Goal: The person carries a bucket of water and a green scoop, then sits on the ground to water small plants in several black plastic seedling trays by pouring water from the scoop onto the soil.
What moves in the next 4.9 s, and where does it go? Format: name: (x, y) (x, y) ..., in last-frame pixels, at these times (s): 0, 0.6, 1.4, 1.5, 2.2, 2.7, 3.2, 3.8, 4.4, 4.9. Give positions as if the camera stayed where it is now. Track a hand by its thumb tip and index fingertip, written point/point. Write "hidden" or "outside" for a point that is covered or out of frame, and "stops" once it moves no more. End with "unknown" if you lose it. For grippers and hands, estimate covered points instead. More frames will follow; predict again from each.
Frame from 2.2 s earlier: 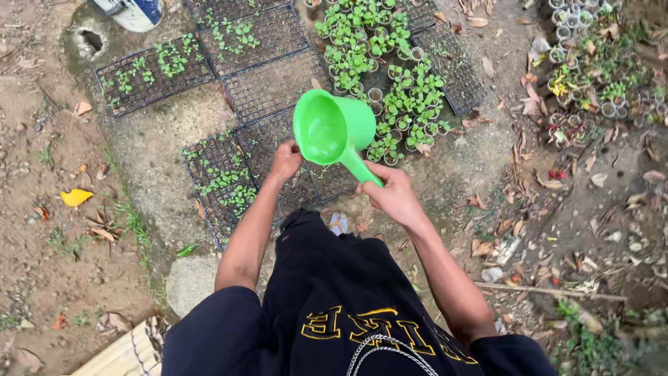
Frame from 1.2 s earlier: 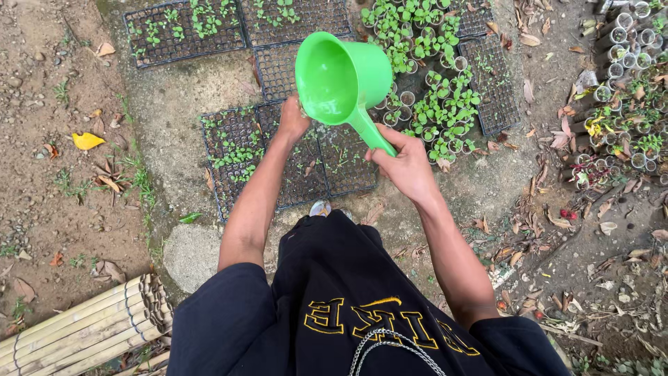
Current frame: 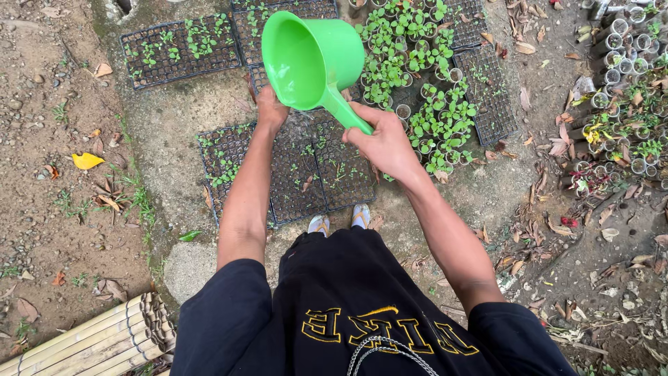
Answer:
green plastic scoop: (312, 64) (401, 36) (410, 114) (397, 125) (366, 168) (421, 186) (421, 185) (383, 175) (551, 122) (583, 92)
left hand: (292, 90)/(293, 81) (351, 78)/(346, 72) (370, 136)/(370, 127) (363, 146)/(366, 138) (334, 175)/(334, 168) (379, 184)/(379, 176) (382, 184)/(379, 175) (348, 174)/(348, 165) (455, 140)/(452, 130) (488, 121)/(488, 109)
right hand: (351, 132)/(338, 103) (430, 107)/(427, 77) (427, 175)/(430, 152) (416, 190)/(419, 167) (386, 232)/(388, 207) (435, 247)/(436, 222) (437, 246)/(437, 221) (415, 235)/(405, 210) (558, 184)/(562, 157) (602, 160)/(596, 137)

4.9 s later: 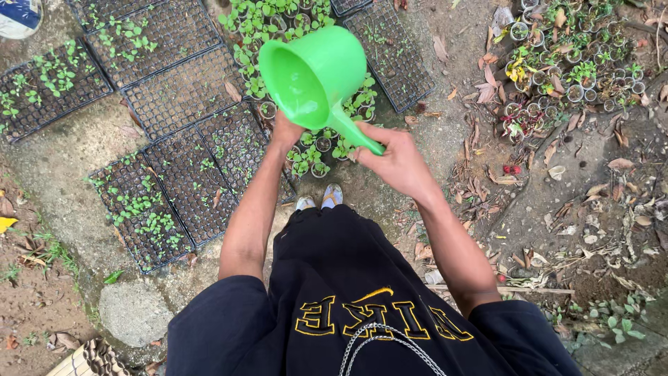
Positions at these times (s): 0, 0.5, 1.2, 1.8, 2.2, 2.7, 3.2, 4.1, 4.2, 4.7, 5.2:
green plastic scoop: (312, 78) (275, 93) (456, 67) (611, 15) outside outside outside outside outside outside outside
left hand: (313, 110)/(310, 95) (281, 116)/(277, 104) (363, 89)/(359, 86) (445, 30)/(440, 29) outside outside outside outside outside outside outside
right hand: (358, 152)/(356, 124) (331, 155)/(320, 127) (479, 146)/(471, 122) (620, 83)/(609, 65) outside outside outside outside outside outside outside

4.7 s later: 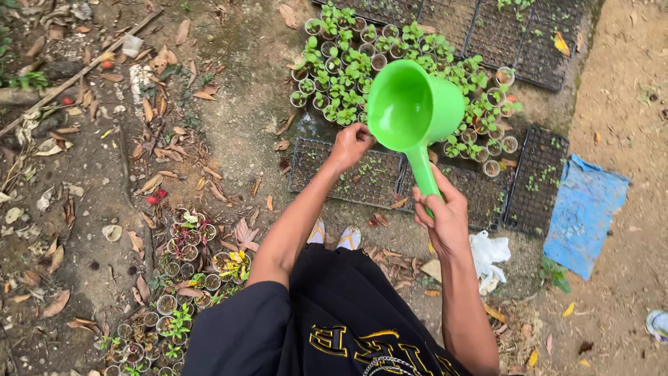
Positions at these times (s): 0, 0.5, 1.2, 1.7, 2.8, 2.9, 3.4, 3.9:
green plastic scoop: (413, 111) (378, 107) (337, 107) (346, 110) (310, 113) (313, 117) (375, 139) (443, 148)
left hand: (373, 140)/(368, 133) (365, 136)/(364, 121) (329, 138)/(333, 126) (346, 136)/(343, 120) (315, 141)/(318, 131) (318, 143)/(321, 133) (363, 160)/(366, 150) (410, 165)/(410, 153)
right hand: (423, 198)/(422, 159) (392, 190)/(391, 152) (358, 187)/(357, 150) (364, 190)/(364, 153) (342, 190)/(335, 155) (345, 193)/(338, 158) (396, 215)/(393, 179) (456, 220)/(455, 185)

